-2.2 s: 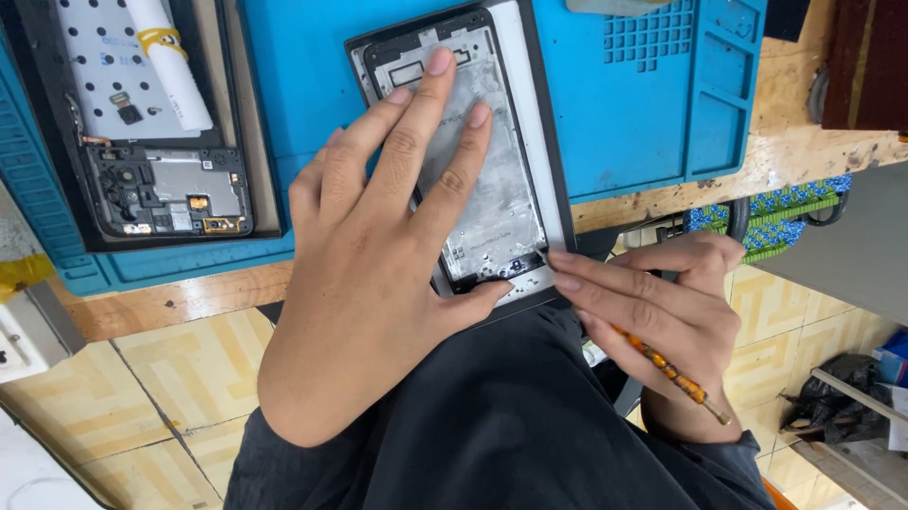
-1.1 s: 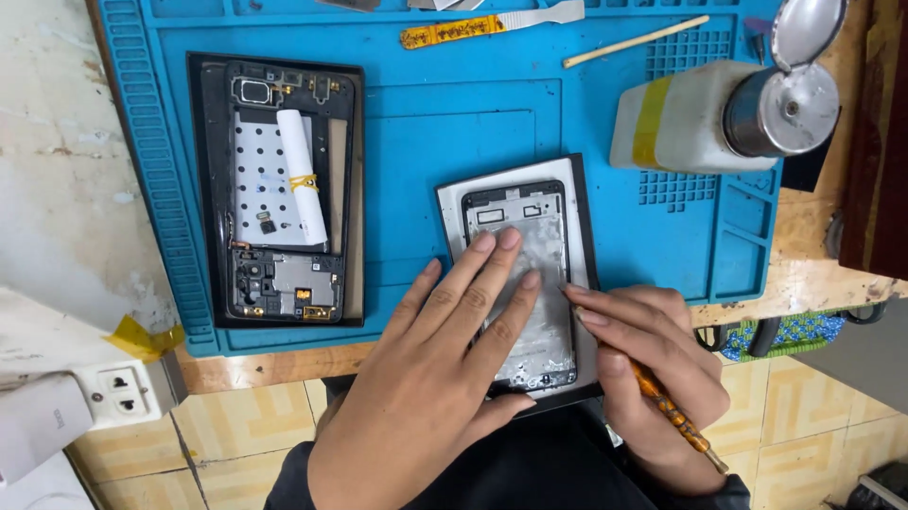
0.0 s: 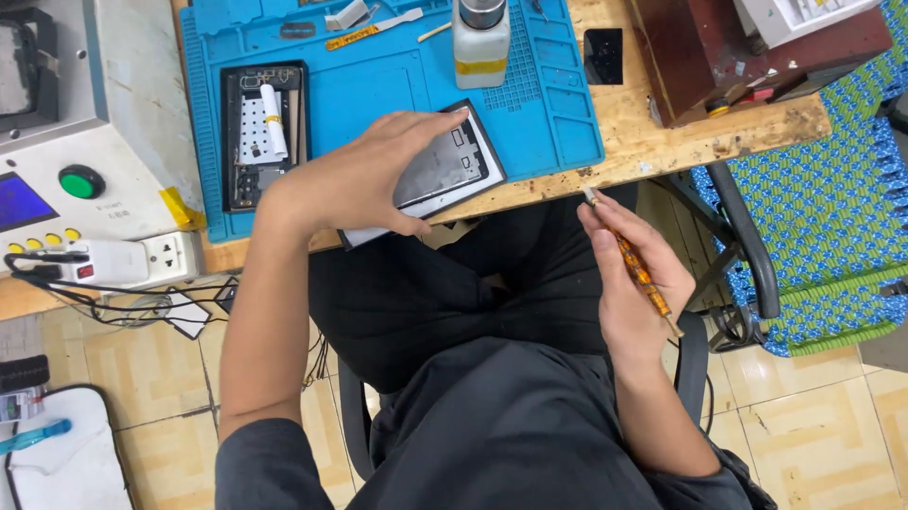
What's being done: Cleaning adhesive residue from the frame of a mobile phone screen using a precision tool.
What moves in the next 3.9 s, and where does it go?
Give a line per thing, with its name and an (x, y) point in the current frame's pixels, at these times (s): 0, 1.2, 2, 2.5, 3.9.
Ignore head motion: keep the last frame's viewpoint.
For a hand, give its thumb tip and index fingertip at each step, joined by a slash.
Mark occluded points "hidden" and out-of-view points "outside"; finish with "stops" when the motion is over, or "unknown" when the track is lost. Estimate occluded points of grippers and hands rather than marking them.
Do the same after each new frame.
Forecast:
orange precision scraping tool: (633, 264) (484, 138) (484, 139) (487, 154) (464, 119)
silver and black phone screen frame: (418, 173) (396, 104) (396, 106) (398, 110) (391, 113)
black box lid with white interior: (416, 176) (394, 105) (394, 107) (396, 111) (388, 114)
left hand: (427, 238)/(464, 112) (441, 113)/(420, 80) (440, 115)/(421, 84) (442, 124)/(418, 98) (434, 121)/(406, 111)
right hand: (594, 229)/(594, 213) (470, 135)/(469, 129) (471, 133)/(470, 129) (473, 142)/(475, 133) (451, 112)/(455, 109)

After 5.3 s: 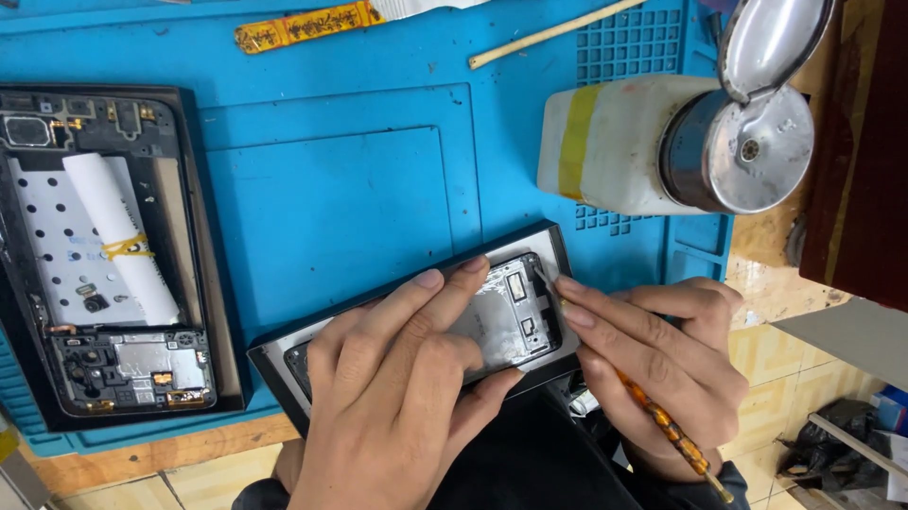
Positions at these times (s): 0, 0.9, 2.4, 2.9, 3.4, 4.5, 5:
orange precision scraping tool: (641, 397) (631, 388) outside outside outside outside outside
silver and black phone screen frame: (426, 343) (428, 338) outside outside outside outside (512, 451)
black box lid with white interior: (421, 343) (424, 338) outside outside outside outside (510, 450)
left hand: (518, 368)/(462, 380) (524, 365)/(466, 385) (649, 428)/(645, 426) (657, 457)/(647, 464) outside outside (592, 493)/(619, 472)
right hand: (585, 345)/(571, 312) (568, 325)/(564, 295) outside outside outside outside outside

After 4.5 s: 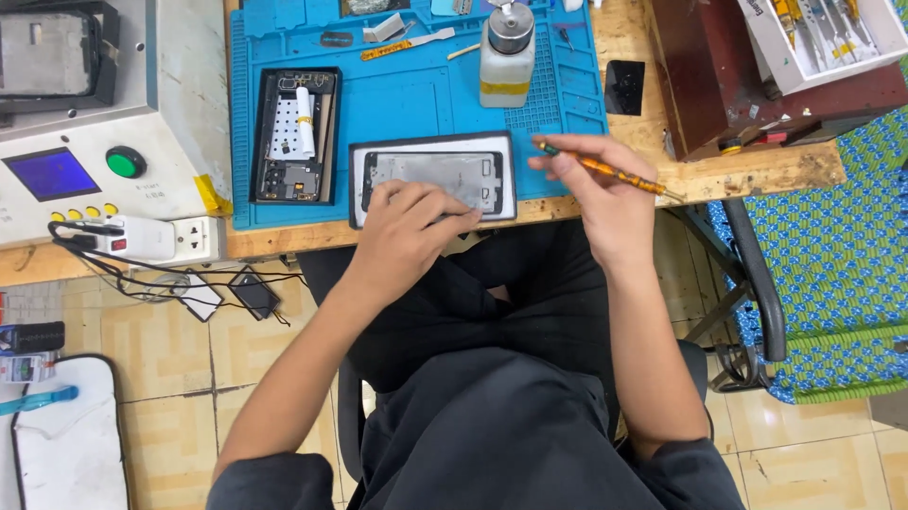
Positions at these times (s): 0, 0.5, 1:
orange precision scraping tool: (607, 170) (537, 177) (513, 164)
silver and black phone screen frame: (433, 183) (435, 122) (434, 122)
black box lid with white interior: (433, 180) (434, 121) (433, 120)
left hand: (464, 213)/(473, 218) (483, 170)/(475, 119) (485, 149)/(472, 114)
right hand: (552, 154)/(546, 142) (506, 167)/(505, 143) (493, 162)/(497, 143)

